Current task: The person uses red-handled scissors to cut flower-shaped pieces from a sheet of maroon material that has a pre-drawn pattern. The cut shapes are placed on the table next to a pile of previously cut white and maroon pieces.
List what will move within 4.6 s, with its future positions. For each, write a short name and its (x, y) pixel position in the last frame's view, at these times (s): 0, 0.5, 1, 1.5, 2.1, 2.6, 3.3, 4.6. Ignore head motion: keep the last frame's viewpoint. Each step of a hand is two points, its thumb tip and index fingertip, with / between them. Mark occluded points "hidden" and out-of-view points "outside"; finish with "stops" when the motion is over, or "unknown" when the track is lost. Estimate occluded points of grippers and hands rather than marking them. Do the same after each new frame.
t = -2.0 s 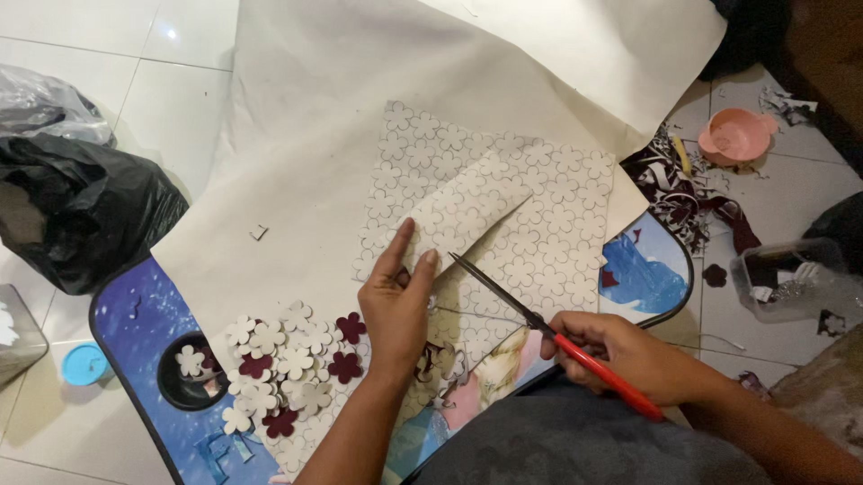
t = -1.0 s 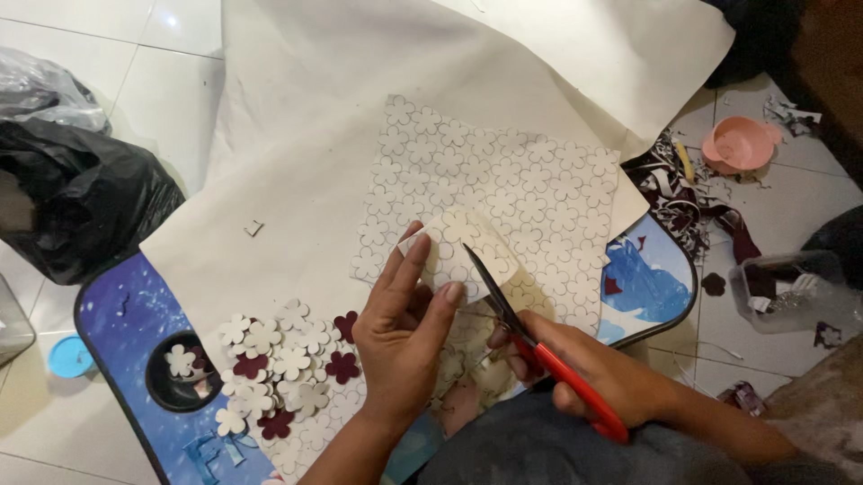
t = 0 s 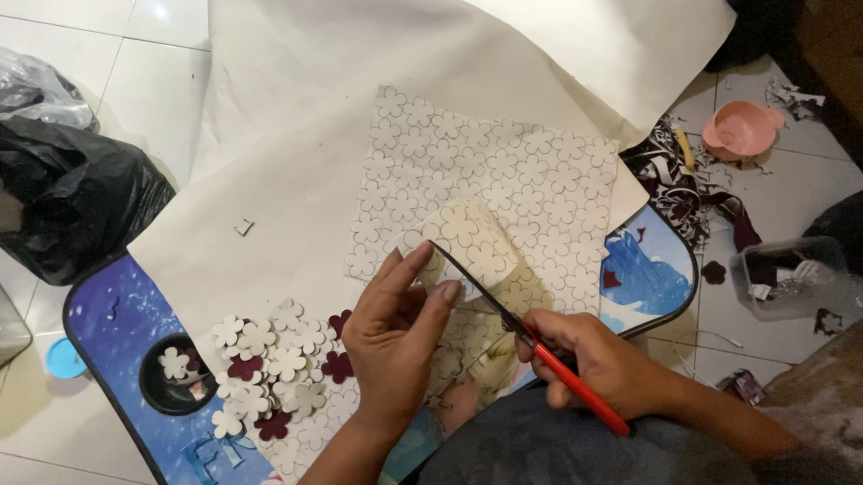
red-handled scissors: (531, 341) (537, 344) (525, 346) (529, 340) (540, 333) (544, 329) (544, 328) (521, 325)
large maroon strip with flower-patterned back: (472, 245) (480, 256) (482, 246) (485, 243) (488, 224) (480, 228) (479, 232) (515, 234)
left hand: (450, 289)/(427, 246) (459, 307)/(445, 275) (460, 309)/(438, 274) (455, 306)/(430, 265) (484, 327)/(464, 278) (481, 322)/(460, 269) (469, 313)/(453, 268) (447, 300)/(441, 276)
right hand: (555, 390)/(523, 361) (567, 390)/(505, 347) (566, 390)/(506, 358) (553, 391)/(524, 360) (561, 381)/(519, 329) (573, 371)/(538, 345) (568, 368)/(538, 344) (535, 353)/(501, 342)

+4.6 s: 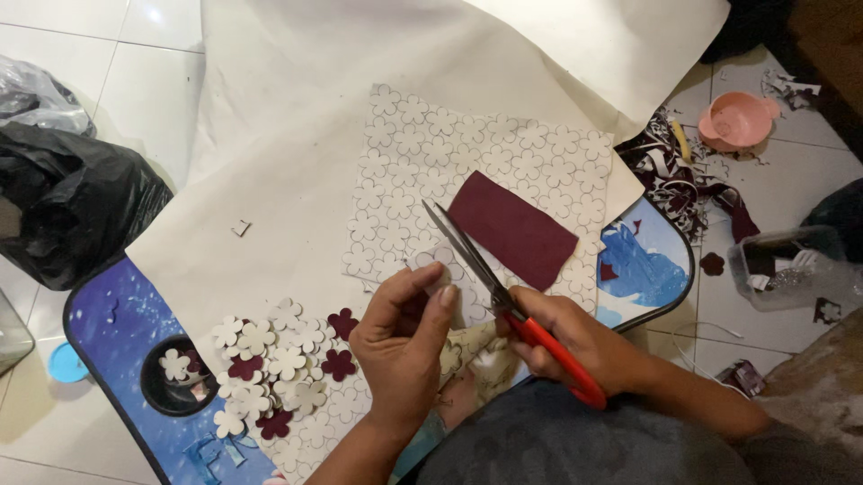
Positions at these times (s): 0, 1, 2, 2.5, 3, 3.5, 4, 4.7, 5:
red-handled scissors: (520, 319) (527, 319) (535, 323) (540, 325) (540, 328) (536, 335) (535, 327) (523, 322) (526, 323)
small white flower-patterned piece: (456, 283) (473, 283) (461, 291) (459, 286) (442, 287) (433, 283) (446, 286) (481, 292) (482, 293)
left hand: (446, 296)/(440, 272) (475, 304)/(471, 273) (456, 296)/(404, 229) (454, 294)/(400, 223) (440, 282)/(382, 215) (425, 276)/(361, 213) (446, 285)/(405, 228) (478, 299)/(458, 262) (479, 302)/(459, 264)
right hand: (534, 346)/(502, 336) (547, 360)/(511, 326) (553, 360)/(511, 331) (563, 360)/(522, 334) (564, 370)/(537, 343) (561, 377)/(543, 352) (560, 367)/(511, 337) (554, 362)/(485, 316) (555, 365)/(484, 315)

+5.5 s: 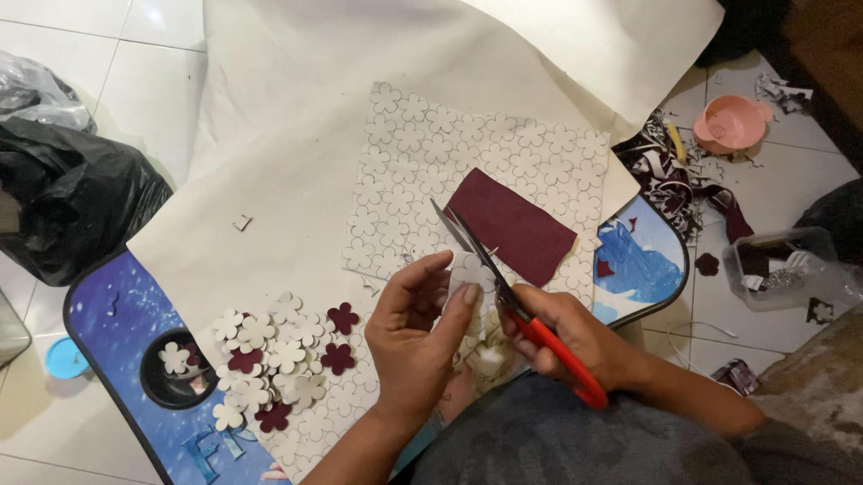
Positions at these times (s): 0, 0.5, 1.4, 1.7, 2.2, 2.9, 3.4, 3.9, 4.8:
red-handled scissors: (523, 318) (529, 317) (537, 323) (532, 327) (526, 323) (536, 324) (537, 328) (533, 328) (515, 320)
small white flower-patterned piece: (472, 286) (468, 292) (445, 284) (429, 279) (436, 274) (445, 269) (441, 253) (441, 250) (447, 285)
left hand: (468, 293)/(450, 259) (465, 294)/(463, 268) (438, 281)/(422, 247) (418, 271)/(388, 229) (457, 283)/(367, 216) (459, 288)/(358, 211) (446, 282)/(346, 211) (439, 279)/(352, 213) (475, 290)/(448, 245)
right hand: (549, 351)/(514, 336) (554, 349)/(496, 313) (561, 356)/(530, 340) (554, 363)/(531, 348) (545, 361)/(506, 331) (560, 358)/(526, 339) (565, 365)/(537, 345) (554, 374)/(522, 337) (538, 357)/(493, 328)

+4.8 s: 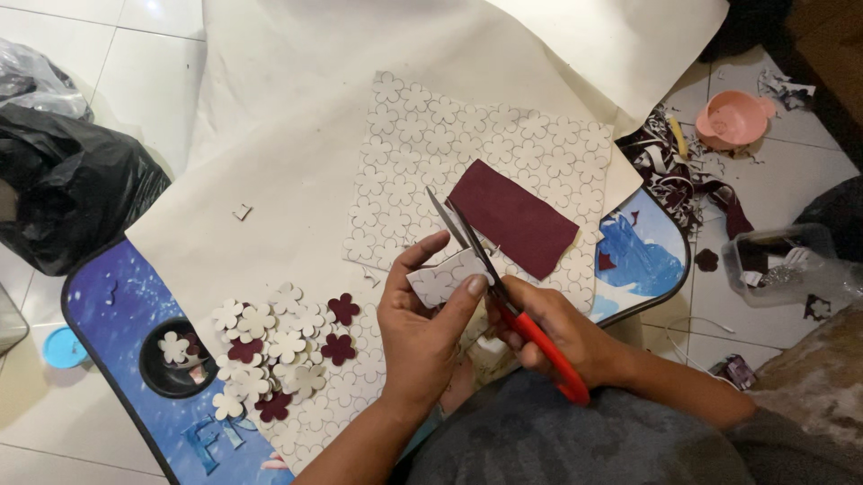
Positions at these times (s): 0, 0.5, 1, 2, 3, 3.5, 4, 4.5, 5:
red-handled scissors: (515, 313) (525, 316) (531, 317) (533, 319) (532, 319) (537, 320) (538, 322) (536, 323) (527, 319)
small white flower-patterned piece: (448, 278) (450, 286) (449, 280) (445, 268) (456, 247) (467, 254) (480, 250) (485, 254) (458, 252)
left hand: (476, 282)/(449, 237) (473, 284)/(438, 227) (469, 282)/(422, 213) (469, 287)/(405, 212) (467, 281)/(383, 203) (476, 293)/(397, 208) (463, 285)/(377, 202) (447, 274)/(373, 198) (479, 291)/(439, 228)
right hand: (538, 349)/(493, 321) (548, 351)/(499, 320) (557, 349)/(513, 330) (552, 359)/(510, 324) (556, 362)/(522, 330) (558, 360)/(516, 324) (568, 363)/(528, 331) (563, 367)/(533, 336) (556, 354)/(507, 330)

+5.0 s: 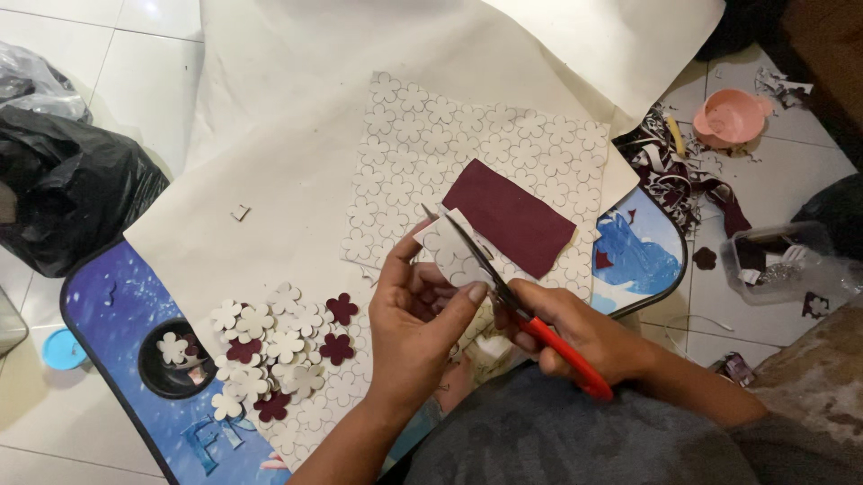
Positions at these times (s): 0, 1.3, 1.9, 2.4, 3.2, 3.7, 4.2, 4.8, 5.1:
small white flower-patterned piece: (456, 252) (467, 260) (471, 256) (482, 258) (493, 268) (484, 277) (468, 274) (487, 263) (482, 250)
left hand: (477, 291)/(437, 228) (479, 293)/(443, 239) (458, 288)/(423, 231) (441, 274)/(399, 220) (469, 294)/(416, 220) (453, 285)/(396, 214) (440, 277)/(378, 209) (462, 287)/(419, 226) (470, 289)/(452, 261)
right hand: (553, 352)/(506, 329) (557, 350)/(504, 321) (560, 351)/(517, 336) (557, 358)/(527, 339) (558, 362)/(515, 330) (564, 366)/(525, 339) (562, 367)/(536, 344) (551, 356)/(498, 330) (544, 350)/(494, 331)

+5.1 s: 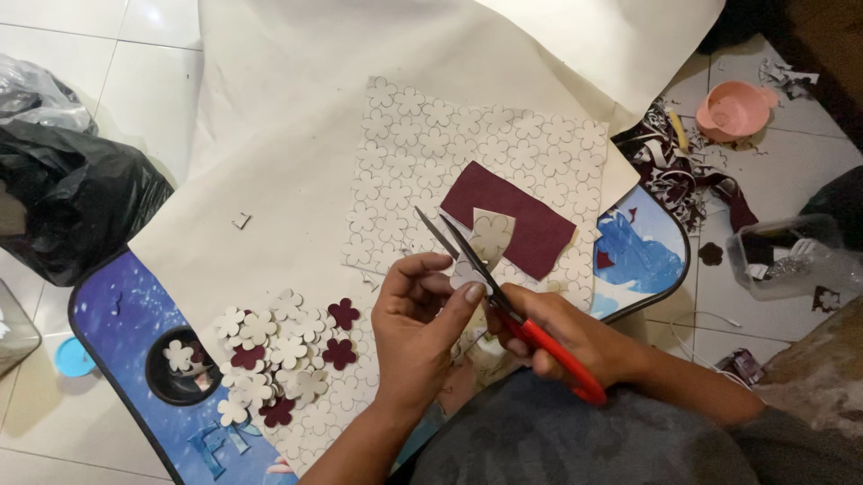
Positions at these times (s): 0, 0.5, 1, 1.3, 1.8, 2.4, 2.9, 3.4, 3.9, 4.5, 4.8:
red-handled scissors: (520, 321) (516, 320) (530, 318) (533, 318) (534, 319) (530, 320) (535, 315) (537, 329) stops
small white flower-patterned piece: (483, 252) (479, 252) (495, 267) (495, 270) (481, 276) (457, 276) (457, 280) (460, 279) (464, 285) stops
left hand: (472, 290)/(453, 263) (467, 285)/(452, 264) (479, 296)/(471, 271) (472, 295)/(467, 273) (458, 285)/(453, 263) (448, 281)/(428, 246) (446, 284)/(401, 230) (461, 292)/(401, 216) (464, 297)/(411, 220) (457, 292)/(403, 218) (452, 286)/(396, 210)
right hand: (546, 351)/(497, 332) (537, 357)/(499, 332) (559, 347)/(495, 316) (559, 347)/(508, 325) (563, 351)/(525, 335) (552, 355)/(534, 338) (552, 354)/(517, 323) (535, 381)/(509, 319) (549, 375)/(508, 317) (564, 369)/(524, 333) (564, 373)/(528, 337)

